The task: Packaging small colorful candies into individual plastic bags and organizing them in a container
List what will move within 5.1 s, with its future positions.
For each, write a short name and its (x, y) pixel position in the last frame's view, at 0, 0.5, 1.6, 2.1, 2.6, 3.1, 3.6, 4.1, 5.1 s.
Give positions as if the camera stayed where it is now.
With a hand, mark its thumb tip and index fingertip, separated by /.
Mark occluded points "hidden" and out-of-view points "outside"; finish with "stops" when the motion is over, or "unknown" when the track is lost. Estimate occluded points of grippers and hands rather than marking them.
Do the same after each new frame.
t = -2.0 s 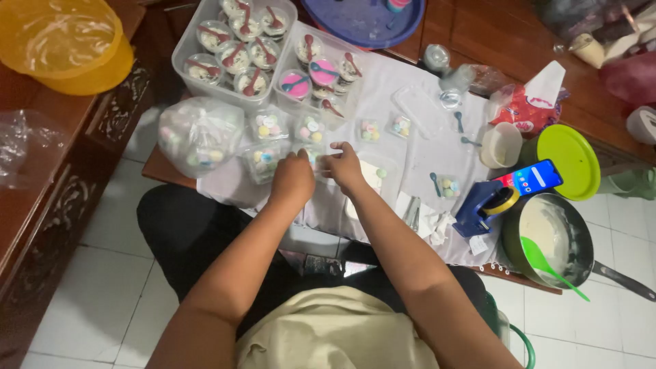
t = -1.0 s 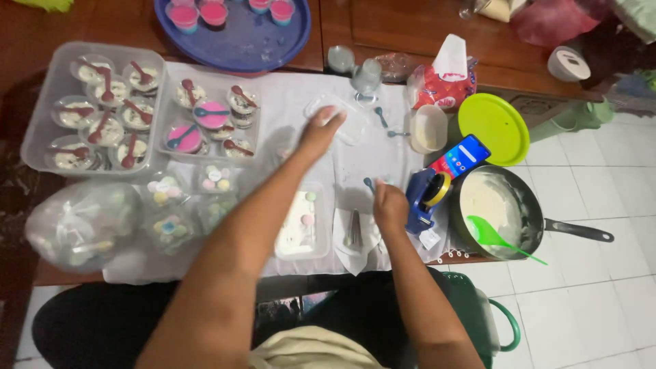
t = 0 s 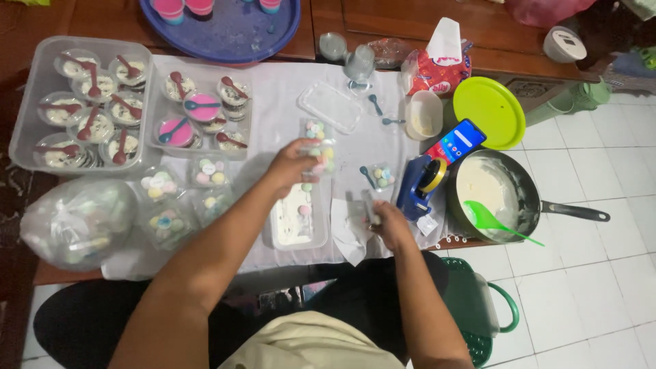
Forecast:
small clear candy box: (322, 159) (325, 217) (312, 228) (319, 246) (317, 269) (339, 258) (341, 256) (310, 232) (313, 212)
small metal stapler: (371, 210) (346, 222) (354, 228) hidden hidden hidden hidden (364, 226) (364, 226)
left hand: (319, 160)/(316, 142) (330, 222)/(340, 203) (300, 207)/(309, 202) (321, 222)/(326, 219) (323, 245)/(328, 246) (329, 250)/(334, 245) (331, 247)/(338, 239) (296, 211)/(302, 211) (318, 239)/(297, 191)
right hand: (375, 206)/(373, 204) (349, 231)/(353, 218) (359, 219)/(354, 222) (330, 232)/(331, 227) (330, 248)/(330, 246) (339, 236)/(337, 238) (341, 237)/(342, 239) (370, 193)/(373, 195) (314, 216)/(324, 211)

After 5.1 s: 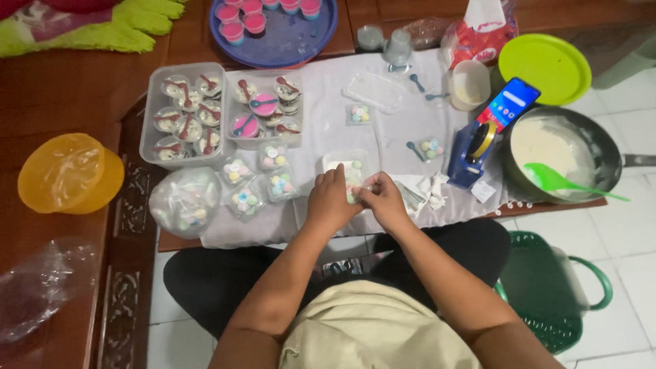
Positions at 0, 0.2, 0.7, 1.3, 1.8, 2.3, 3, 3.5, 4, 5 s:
small clear candy box: (354, 184) (351, 186) (348, 191) (354, 195) (356, 193) (335, 192) (309, 217) stops
left hand: (360, 208)/(338, 167) (354, 207)/(341, 166) (345, 206)/(350, 176) (340, 187)/(343, 187) (343, 178)/(347, 178) (328, 210)/(331, 179) (316, 238)/(309, 203) stops
right hand: (356, 190)/(366, 186) (365, 181)/(365, 186) (358, 188)/(360, 190) (379, 183)/(384, 186) (381, 185)/(387, 185) (354, 196)/(350, 188) (332, 180)/(331, 177) (326, 201)/(325, 188) (326, 201)/(326, 194) (328, 200)/(326, 183)

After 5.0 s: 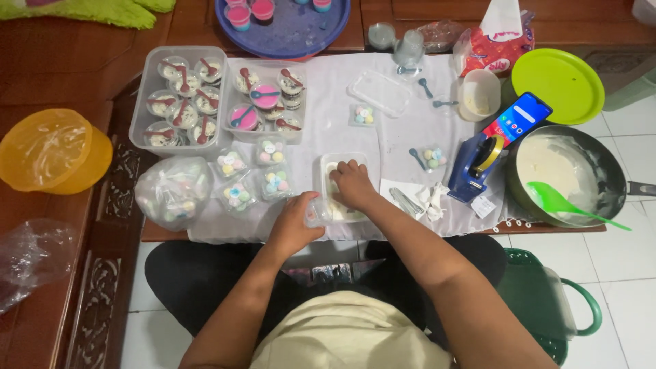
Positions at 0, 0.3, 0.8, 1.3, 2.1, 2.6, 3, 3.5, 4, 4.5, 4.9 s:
small clear candy box: (315, 213) (315, 211) (316, 212) (314, 212) (311, 211) (313, 196) (323, 191) (312, 203) (310, 206) stops
pale green round candy: hidden hidden hidden hidden hidden (339, 172) (327, 187) (311, 210) (309, 215) stops
left hand: (322, 233)/(317, 196) (321, 231)/(316, 194) (322, 233)/(318, 196) (320, 232)/(315, 195) (319, 232)/(312, 194) (323, 211)/(312, 179) (330, 207)/(317, 177) (317, 221)/(308, 186) (317, 223)/(307, 187) stops
right hand: (336, 195)/(335, 178) (338, 193)/(332, 179) (337, 193)/(336, 183) (348, 165)/(347, 161) (338, 200)/(334, 188) (338, 181)/(343, 170) (338, 188)/(338, 173) (348, 194)/(351, 187) (335, 199)/(332, 187) stops

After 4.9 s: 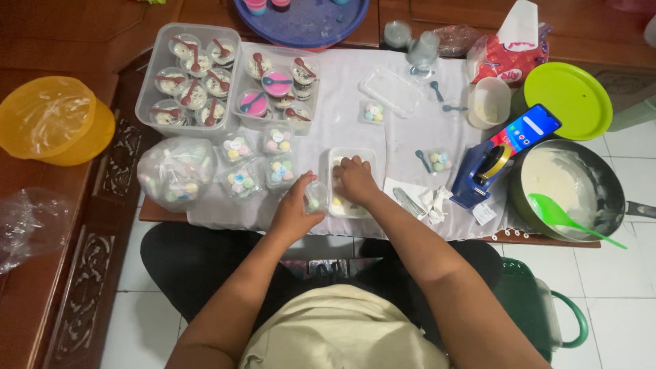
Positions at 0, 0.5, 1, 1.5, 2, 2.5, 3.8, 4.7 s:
right hand: (337, 188)/(337, 178) (339, 189)/(339, 181) (333, 188)/(336, 174) (362, 201)/(368, 194) (347, 182)/(347, 171) (347, 190)/(350, 183) (351, 190)/(351, 181) (334, 196)/(334, 181)

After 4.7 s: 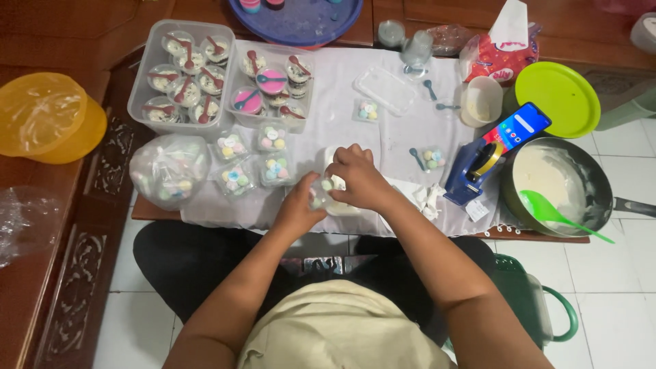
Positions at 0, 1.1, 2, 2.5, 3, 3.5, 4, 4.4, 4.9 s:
small clear candy box: (320, 195) (313, 192) (315, 193) (319, 192) (325, 195) (320, 191) (344, 191) (375, 192) (388, 186)
small metal stapler: (404, 198) (404, 198) (404, 198) hidden hidden hidden (411, 186) (418, 177) (408, 168)
yellow round candy: hidden hidden hidden (335, 173) (332, 198) hidden hidden hidden hidden
left hand: (323, 214)/(317, 176) (322, 210)/(313, 179) (322, 211)/(312, 178) (327, 210)/(313, 182) (335, 214)/(319, 179) (312, 173)/(314, 173) (346, 192)/(340, 171) (378, 200)/(376, 174) (390, 198)/(393, 176)
right hand: (332, 194)/(332, 179) (339, 194)/(339, 190) (338, 202)/(335, 188) (338, 185)/(339, 171) (348, 165)/(355, 173) (384, 179)/(386, 169) (405, 193)/(407, 182) (431, 155)/(445, 148) (441, 153)/(434, 148)

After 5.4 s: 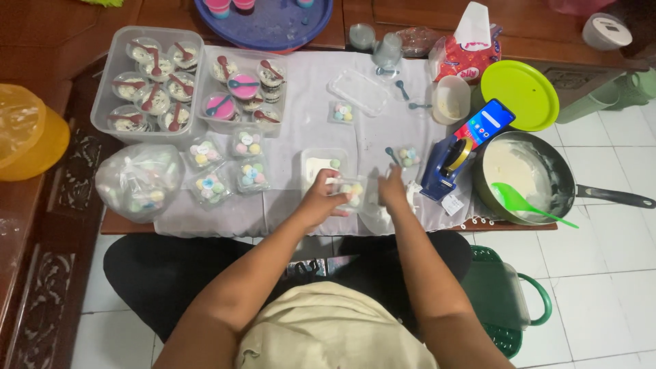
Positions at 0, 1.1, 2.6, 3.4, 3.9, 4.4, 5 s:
small clear candy box: (348, 194) (292, 136) (293, 146) stops
small clear candy box: (342, 113) (342, 113) (326, 188) (340, 182) (352, 190) (347, 190) (340, 202)
small metal stapler: (382, 192) hidden (373, 188) (363, 184) (366, 187) (370, 195) hidden
left hand: (350, 196)/(338, 175) (275, 167)/(257, 152) (337, 194)/(330, 172) (349, 190)/(354, 170) (355, 178)/(363, 173) (345, 177)/(354, 174) (343, 184)/(346, 185)
right hand: (379, 177)/(391, 165) (301, 135)/(306, 128) (373, 196)/(379, 184) (361, 193)/(364, 180) (361, 190)/(367, 184) (374, 185)/(368, 190) (354, 187)/(354, 184)

